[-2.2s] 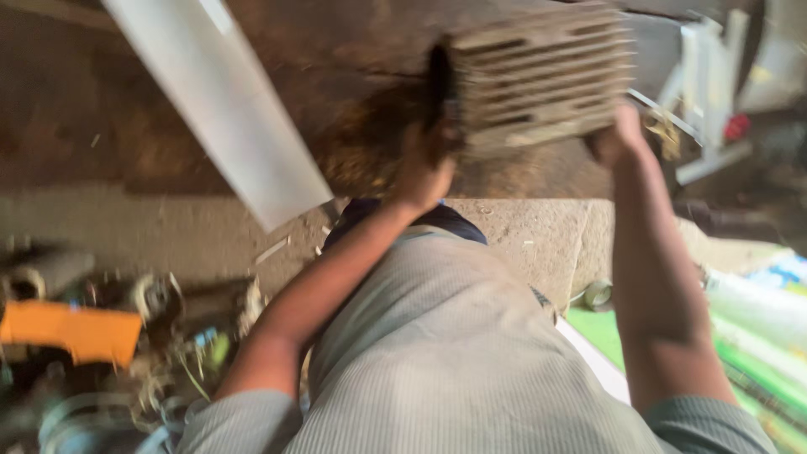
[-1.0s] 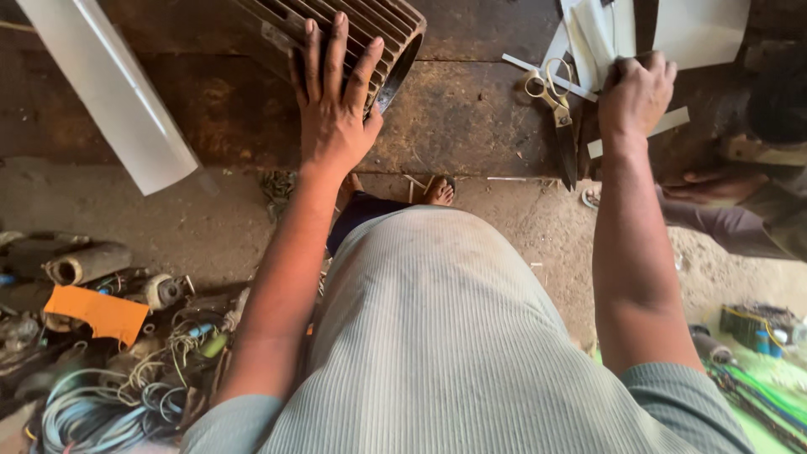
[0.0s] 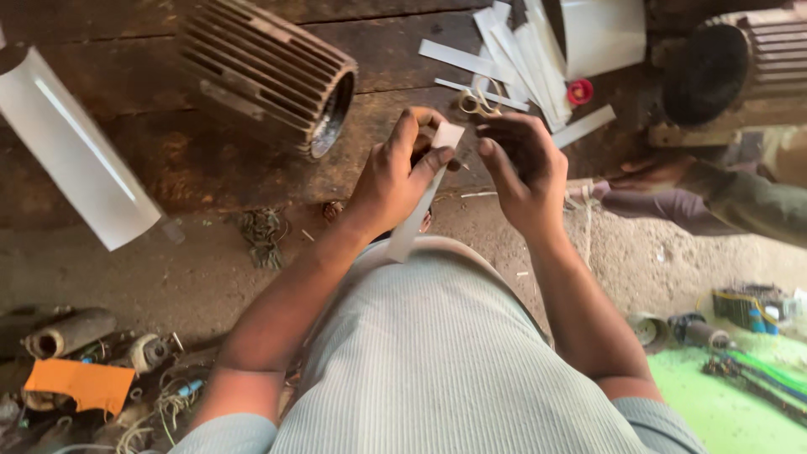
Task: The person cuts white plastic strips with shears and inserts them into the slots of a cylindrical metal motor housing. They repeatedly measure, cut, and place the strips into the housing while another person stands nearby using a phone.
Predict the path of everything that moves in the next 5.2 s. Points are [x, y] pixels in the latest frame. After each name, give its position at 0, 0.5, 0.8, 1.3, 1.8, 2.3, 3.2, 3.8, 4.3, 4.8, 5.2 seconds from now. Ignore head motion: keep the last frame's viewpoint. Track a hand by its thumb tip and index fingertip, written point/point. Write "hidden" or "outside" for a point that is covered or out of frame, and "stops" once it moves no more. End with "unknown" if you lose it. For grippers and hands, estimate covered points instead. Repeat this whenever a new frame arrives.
white plastic strip: [424, 192] [406, 207] [390, 204] [377, 183] [377, 189] [381, 216] [375, 168] [393, 180] [373, 181] [368, 181] [379, 188]
left hand: [449, 150]/[437, 127] [423, 163]/[426, 147] [410, 158]/[410, 146] [377, 154]/[376, 144] [372, 177]/[372, 175] [368, 175]/[372, 166] [372, 182]/[365, 150] [363, 201]/[367, 165] [364, 180]/[361, 170] [365, 180]/[364, 169] [380, 174]/[382, 161]
right hand: [486, 145]/[493, 125] [437, 187]/[441, 162] [419, 179]/[422, 161] [390, 162]/[395, 149] [391, 194]/[394, 181] [395, 181]/[384, 173] [386, 166]/[391, 163] [427, 178]/[431, 161] [382, 191]/[381, 180] [379, 194]/[378, 183] [397, 184]/[402, 175]

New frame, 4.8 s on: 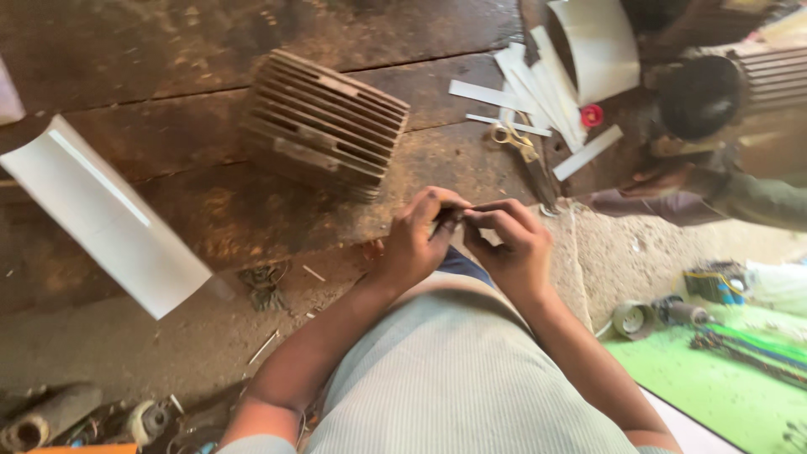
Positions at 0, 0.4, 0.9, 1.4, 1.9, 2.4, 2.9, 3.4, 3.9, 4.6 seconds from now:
brass-handled shears: [527, 154] [527, 154] [527, 154] [527, 154] [524, 145] [522, 172] [506, 163] [512, 152] [527, 179] [521, 184]
white plastic strip: [460, 214] [460, 219] [465, 242] [450, 118] [426, 147] [440, 146] [437, 145] [436, 145] [495, 168] [425, 141]
left hand: [456, 214]/[460, 204] [465, 207]/[464, 194] [485, 213]/[480, 208] [479, 114]/[476, 110] [472, 182]/[472, 179] [471, 188]/[480, 165] [469, 191]/[477, 167] [472, 179]/[481, 171] [499, 223]/[503, 216] [486, 158]/[484, 155]
right hand: [468, 225]/[471, 215] [473, 214]/[479, 205] [490, 219]/[492, 211] [469, 162]/[466, 141] [517, 148]/[529, 122] [510, 161]/[506, 146] [495, 163]/[490, 143] [496, 145]/[500, 142] [501, 173]/[509, 149] [507, 167]/[511, 172]

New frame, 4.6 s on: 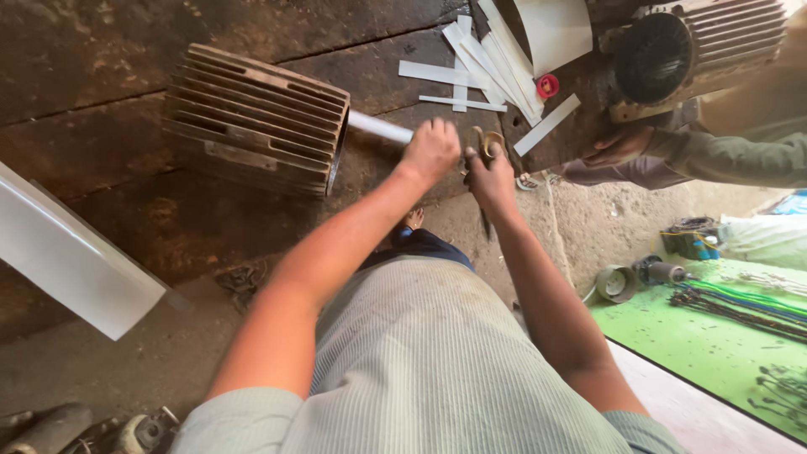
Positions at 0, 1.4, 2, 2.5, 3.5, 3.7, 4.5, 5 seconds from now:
finned metal motor housing: [257, 121] [257, 121] [267, 117] [267, 118] [270, 123] [270, 122] [277, 126] [311, 111]
brass-handled shears: [485, 164] [456, 127] [471, 136] stops
white plastic strip: [382, 129] hidden [353, 145] [383, 166] [329, 149] [331, 148] hidden hidden
left hand: [446, 141]/[445, 138] [432, 128]/[438, 112] [305, 109]/[281, 87] [290, 124]/[241, 87] [292, 125]/[243, 87] [293, 125]/[247, 88] [203, 152]/[180, 128] [218, 187]/[225, 171]
right hand: [468, 149]/[474, 153] [450, 144]/[467, 107] [351, 151]/[352, 135] [330, 148]/[329, 135] [339, 161]/[338, 150] [340, 155]/[340, 146] [340, 161]/[329, 144] [389, 119]/[379, 112]

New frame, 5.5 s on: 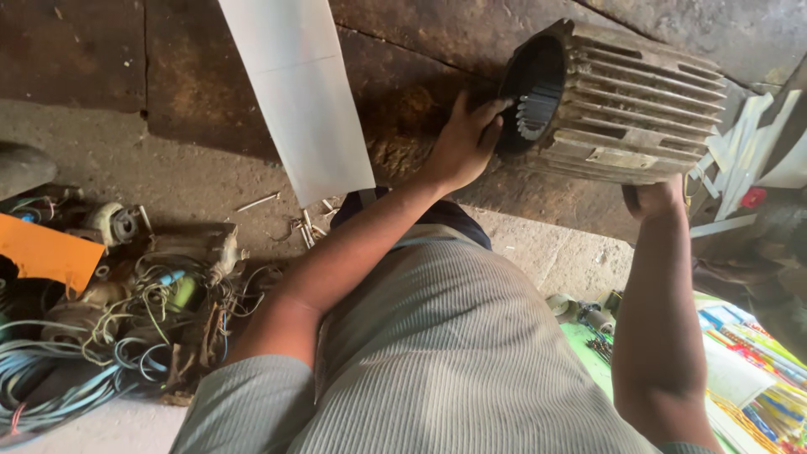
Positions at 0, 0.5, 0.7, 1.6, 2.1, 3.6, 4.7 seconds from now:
finned metal motor housing: [614, 103] [609, 106] [603, 106] [613, 113] [593, 101] stops
white plastic strip: hidden hidden hidden hidden [787, 102] [688, 278] [645, 274]
left hand: [499, 121]/[507, 100] [521, 95]/[512, 86] [518, 94]/[506, 86] [638, 179]/[659, 130] [596, 159]/[671, 138] [700, 271]/[720, 267] [635, 277]/[641, 256]
right hand: [637, 145]/[638, 131] [638, 143]/[635, 130] [630, 143]/[624, 132] [729, 147]/[747, 141] [739, 118]/[757, 104] [697, 274]/[711, 267] [657, 293]/[682, 278]

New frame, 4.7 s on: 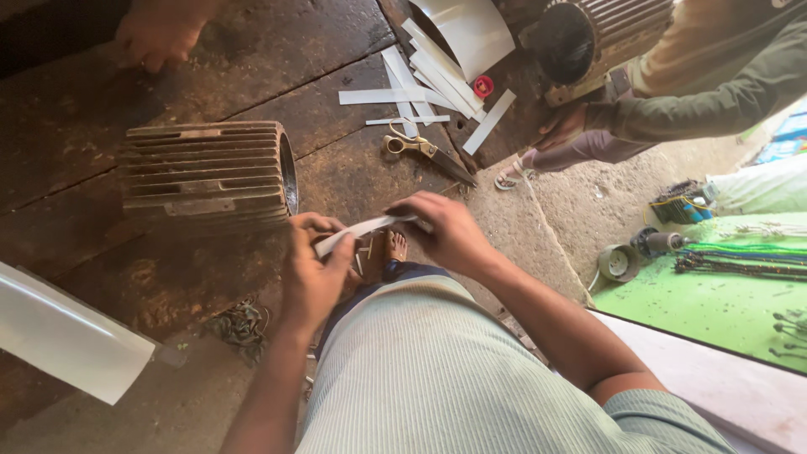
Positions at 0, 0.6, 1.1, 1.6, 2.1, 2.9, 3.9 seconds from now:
brass-handled shears: [426, 150] [426, 150] [426, 150] [426, 150] [426, 150] [429, 168] [422, 177]
white plastic strip: [359, 230] [369, 248] [372, 236] [386, 238] [394, 226] [347, 172] [389, 174]
left hand: [354, 238]/[333, 223] [364, 243]/[360, 236] [368, 233]/[366, 225] [380, 218]/[375, 212] [399, 203]/[394, 197] [392, 193]/[392, 173] [420, 221]/[418, 222]
right hand: [398, 229]/[393, 205] [379, 263]/[374, 244] [380, 251]/[378, 232] [401, 217]/[397, 206] [413, 210]/[413, 199] [419, 163]/[412, 150] [405, 173]/[404, 173]

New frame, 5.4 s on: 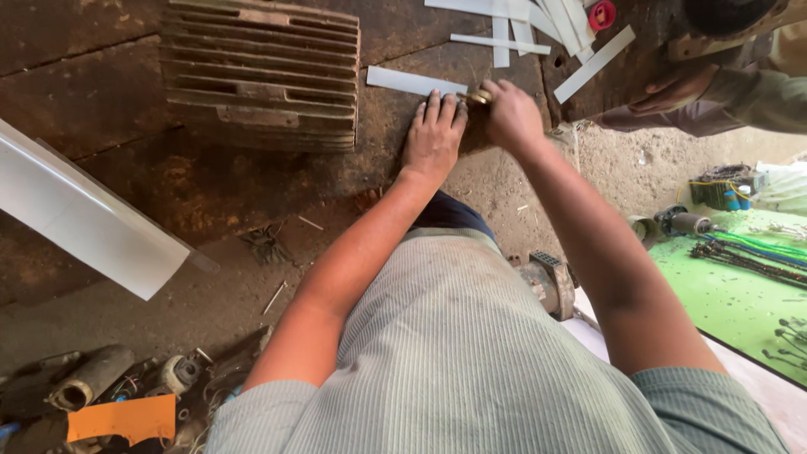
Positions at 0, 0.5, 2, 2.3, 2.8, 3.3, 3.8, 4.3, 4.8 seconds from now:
finned metal motor housing: [261, 76] [261, 76] [297, 78] [299, 78] [298, 74] [279, 69] [271, 69] [271, 68] [324, 65]
brass-handled shears: [489, 101] [497, 60] [503, 66] stops
white plastic strip: [416, 83] [395, 101] [388, 83] [355, 81] [419, 60] [366, 85] [354, 81] hidden hidden
left hand: [458, 125]/[462, 101] [465, 85]/[475, 76] [322, 82]/[263, 46] [323, 84]/[263, 46] [326, 82]/[268, 41] [326, 81]/[269, 35] [276, 94]/[205, 61] [203, 115]/[147, 92] [174, 82]/[198, 75]
right hand: [488, 99]/[480, 70] [488, 56]/[512, 40] [345, 91]/[352, 67] [346, 82]/[347, 72] [359, 91]/[347, 73] [368, 95]/[362, 70] [365, 88]/[360, 75] [357, 94]/[349, 75] [403, 102]/[404, 86]

